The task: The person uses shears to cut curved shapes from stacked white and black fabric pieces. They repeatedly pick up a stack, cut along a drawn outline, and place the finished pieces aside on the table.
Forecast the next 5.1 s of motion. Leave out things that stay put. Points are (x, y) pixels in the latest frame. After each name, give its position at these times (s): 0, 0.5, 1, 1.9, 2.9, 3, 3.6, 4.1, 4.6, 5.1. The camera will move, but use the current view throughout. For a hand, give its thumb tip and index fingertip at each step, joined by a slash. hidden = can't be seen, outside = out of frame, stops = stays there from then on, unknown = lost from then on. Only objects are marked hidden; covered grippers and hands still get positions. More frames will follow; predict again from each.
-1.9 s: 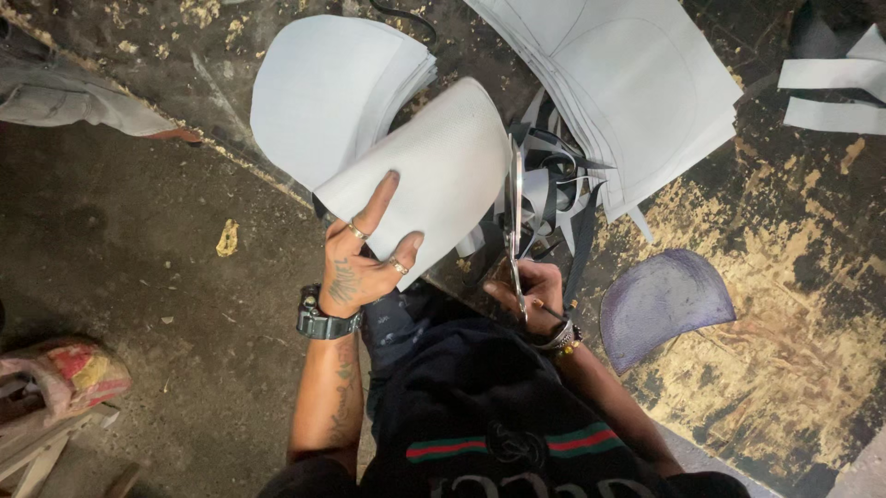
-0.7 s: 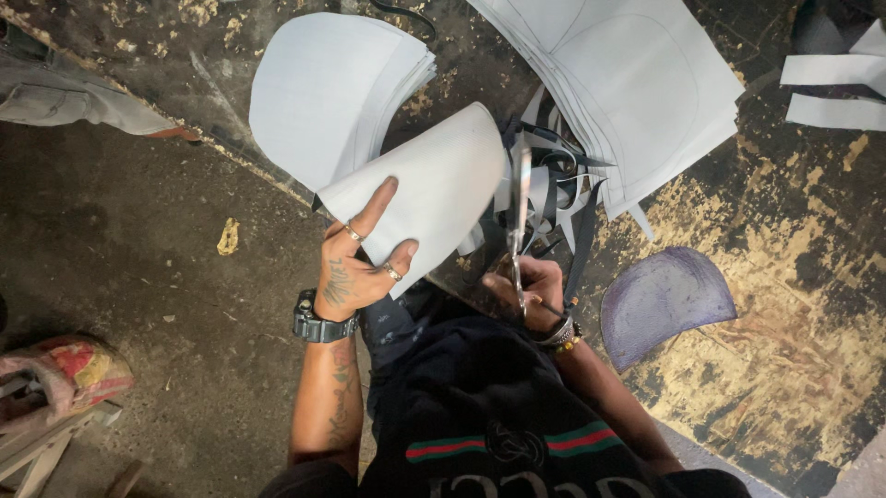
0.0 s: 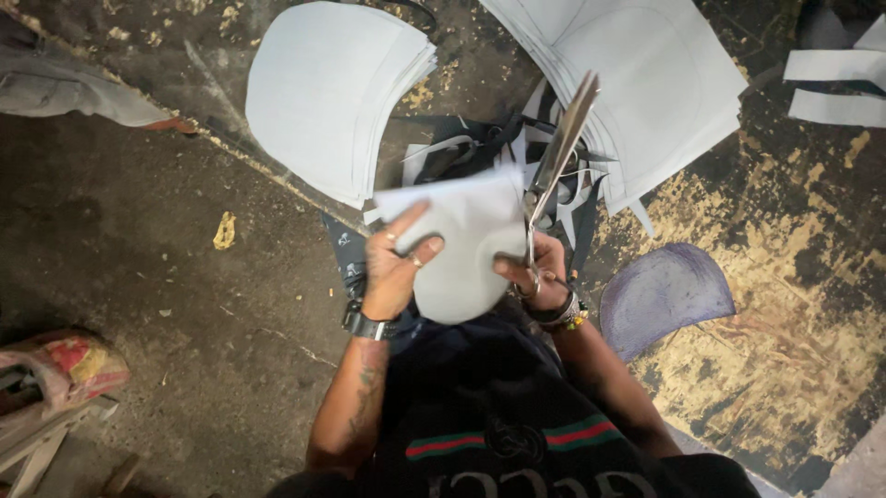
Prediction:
large metal shears: (541, 191) (475, 253) (488, 250) (488, 247) (497, 246) (498, 246) (498, 248) (501, 245) stops
small curved white fabric piece: (460, 238) (351, 201) (397, 217) (398, 209) (412, 212) (411, 208) (409, 200) (412, 200) (408, 193) (416, 205)
left hand: (441, 245)/(429, 204) (384, 248)/(339, 191) (384, 240)/(348, 194) (385, 240)/(351, 192) (385, 219)/(369, 192) (387, 223)/(362, 185) (390, 230)/(365, 181) (399, 229)/(367, 183) (389, 231)/(371, 181) (392, 240)/(390, 189)
right hand: (497, 265)/(496, 244) (506, 313)/(475, 307) (515, 317)/(483, 302) (485, 305)/(501, 301) (484, 295)/(492, 290) (486, 297)/(491, 288) (485, 299)/(495, 285) (484, 299)/(500, 293) (496, 303)/(518, 297) (500, 298)/(525, 293)

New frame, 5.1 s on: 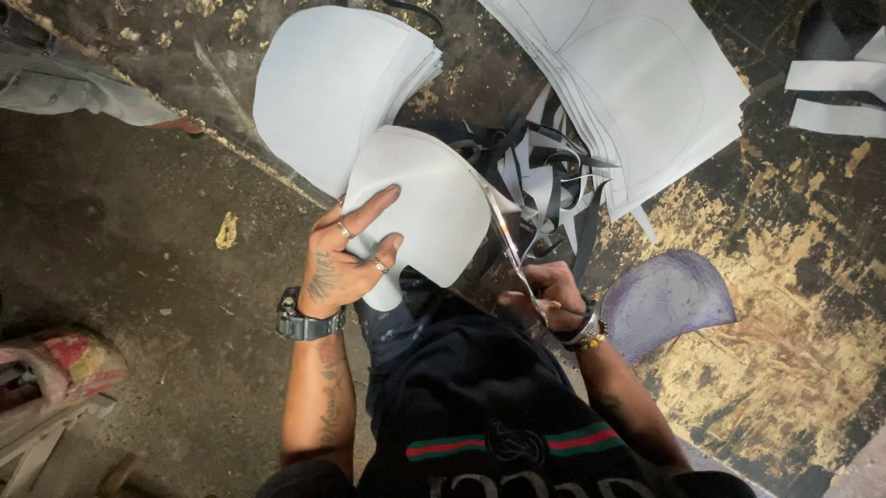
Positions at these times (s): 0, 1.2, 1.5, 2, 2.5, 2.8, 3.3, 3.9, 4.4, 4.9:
large metal shears: (511, 249) (512, 247) (510, 244) (518, 236) (549, 227) (543, 223) (539, 218) (537, 217) (547, 215) (550, 213)
small curved white fabric piece: (421, 205) (439, 235) (440, 244) (432, 222) (363, 85) (358, 86) (353, 82) (335, 98) (324, 99) (331, 83)
left hand: (396, 240)/(395, 189) (409, 266)/(440, 223) (408, 271)/(447, 229) (421, 246)/(436, 223) (397, 159)/(329, 127) (377, 171)/(365, 156) (316, 92)/(298, 86) (281, 112)/(265, 108) (269, 111)/(249, 101) (368, 141)/(322, 93)
right hand: (502, 299)/(528, 295) (506, 298)/(537, 295) (504, 303)/(526, 293) (505, 275)/(509, 278) (527, 271)/(534, 274) (523, 268)/(530, 269) (526, 265)/(526, 261) (522, 257)/(528, 262) (528, 258)/(530, 257) (530, 257)/(532, 257)

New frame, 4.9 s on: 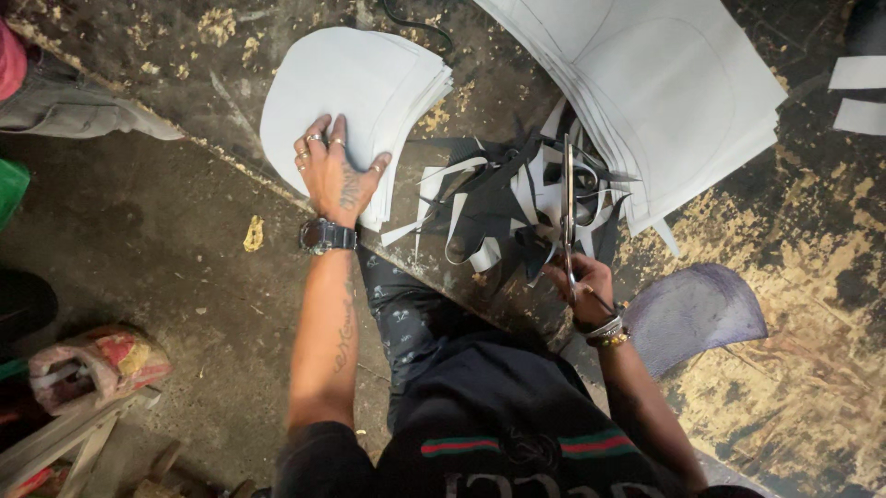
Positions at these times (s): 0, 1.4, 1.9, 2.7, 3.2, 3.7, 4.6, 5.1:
large metal shears: (569, 225) (562, 227) (560, 227) (558, 227) (551, 231) (548, 232) (557, 235) (565, 227)
small curved white fabric piece: (349, 111) (347, 115) (347, 113) (347, 112) (351, 112) (384, 107) stops
left hand: (385, 163)/(340, 120) (352, 173)/(279, 144) (384, 200)/(320, 166) (379, 198)/(312, 163) (355, 187)/(340, 175) (399, 197)/(349, 172) (416, 186)/(389, 153) (468, 105)/(454, 91)

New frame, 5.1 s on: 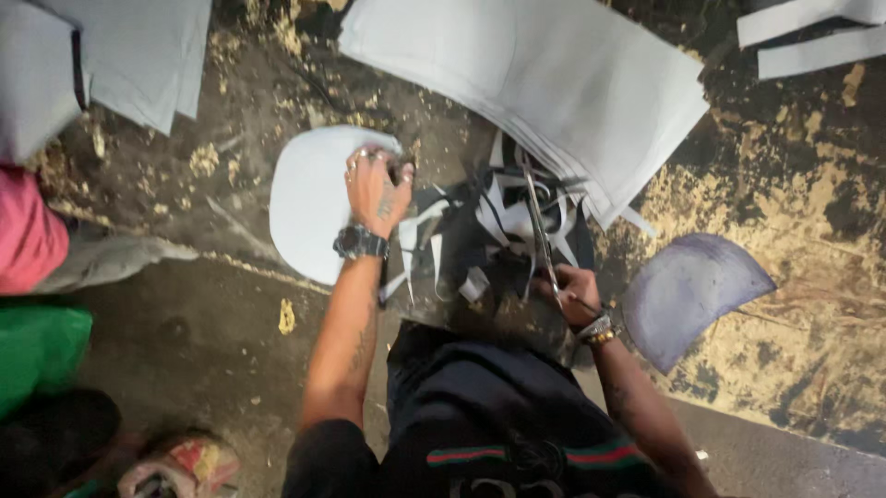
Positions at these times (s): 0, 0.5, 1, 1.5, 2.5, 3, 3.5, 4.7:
large metal shears: (541, 238) (582, 240) (594, 243) (524, 261) (617, 271) (676, 223) (612, 246) (489, 283)
large white fabric sheet with drawn outlines: (547, 69) (526, 56) (514, 65) (529, 101) (531, 214) (555, 131) (585, 24) (461, 114)
left hand: (407, 166)/(391, 159) (389, 61)/(362, 52) (411, 140)/(410, 133) (394, 159)/(390, 145) (442, 218)/(461, 178) unknown
right hand: (536, 281)/(543, 280) (558, 271)/(564, 284) (561, 271)/(567, 283) (503, 300)/(511, 313) (549, 323)/(563, 296) (644, 256)/(613, 254) (574, 280)/(560, 284) (506, 339)/(498, 337)

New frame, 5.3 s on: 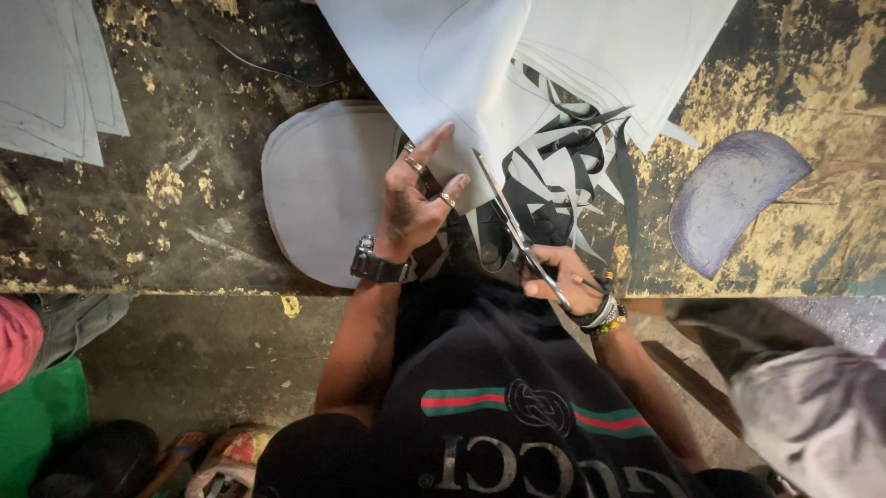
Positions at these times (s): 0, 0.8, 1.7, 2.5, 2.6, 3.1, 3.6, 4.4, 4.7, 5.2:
large metal shears: (518, 235) (511, 241) (508, 239) (499, 228) (499, 228) (490, 215) (488, 221) (482, 216) stops
large white fabric sheet with drawn outlines: (446, 69) (444, 73) (440, 75) (445, 75) (446, 74) (432, 78) (420, 70) (417, 70) (415, 75) (420, 83)
left hand: (464, 179)/(446, 125) (468, 188)/(428, 119) (450, 183)/(414, 118) (455, 192)/(434, 146) (445, 178)/(429, 138) (446, 194)/(411, 128) (432, 165)/(401, 114) (417, 162)/(395, 122) (428, 176)/(381, 115) (421, 165)/(393, 119)
right hand: (524, 289)/(525, 274) (507, 285)/(529, 292) (505, 283)/(525, 288) (493, 273)/(511, 281) (495, 274)/(516, 282) (486, 266)/(505, 266) (486, 267)/(511, 275) (482, 264)/(502, 269) (480, 261)/(504, 267) (480, 262)/(491, 262)

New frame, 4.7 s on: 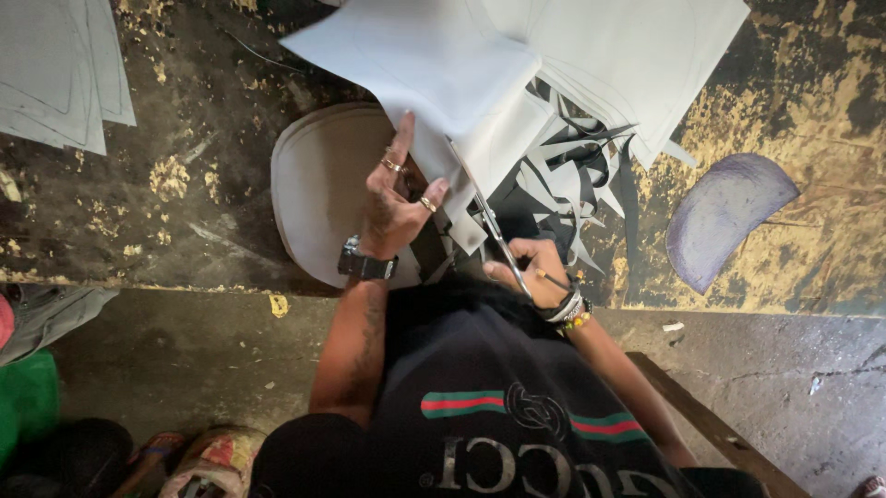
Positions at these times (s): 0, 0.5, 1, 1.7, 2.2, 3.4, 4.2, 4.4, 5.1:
large metal shears: (491, 221) (491, 223) (488, 225) (488, 226) (482, 213) (484, 213) (482, 218) (482, 217) (479, 200)
large white fabric sheet with drawn outlines: (443, 80) (447, 88) (447, 102) (442, 109) (444, 119) (471, 144) (473, 146) (473, 142) (484, 152)
left hand: (445, 181)/(406, 117) (440, 169)/(417, 122) (439, 175)/(400, 108) (427, 165)/(395, 105) (444, 185)/(412, 117) (451, 163)/(434, 108) (444, 170)/(428, 107) (447, 174)/(433, 108) (460, 188)/(444, 118)
right hand: (487, 268)/(509, 274) (487, 269)/(497, 269) (485, 271)/(508, 273) (486, 273)/(506, 275) (474, 263)/(490, 263) (474, 263)/(489, 266) (472, 268)/(480, 270) (470, 265)/(477, 265) (463, 251)/(478, 255)

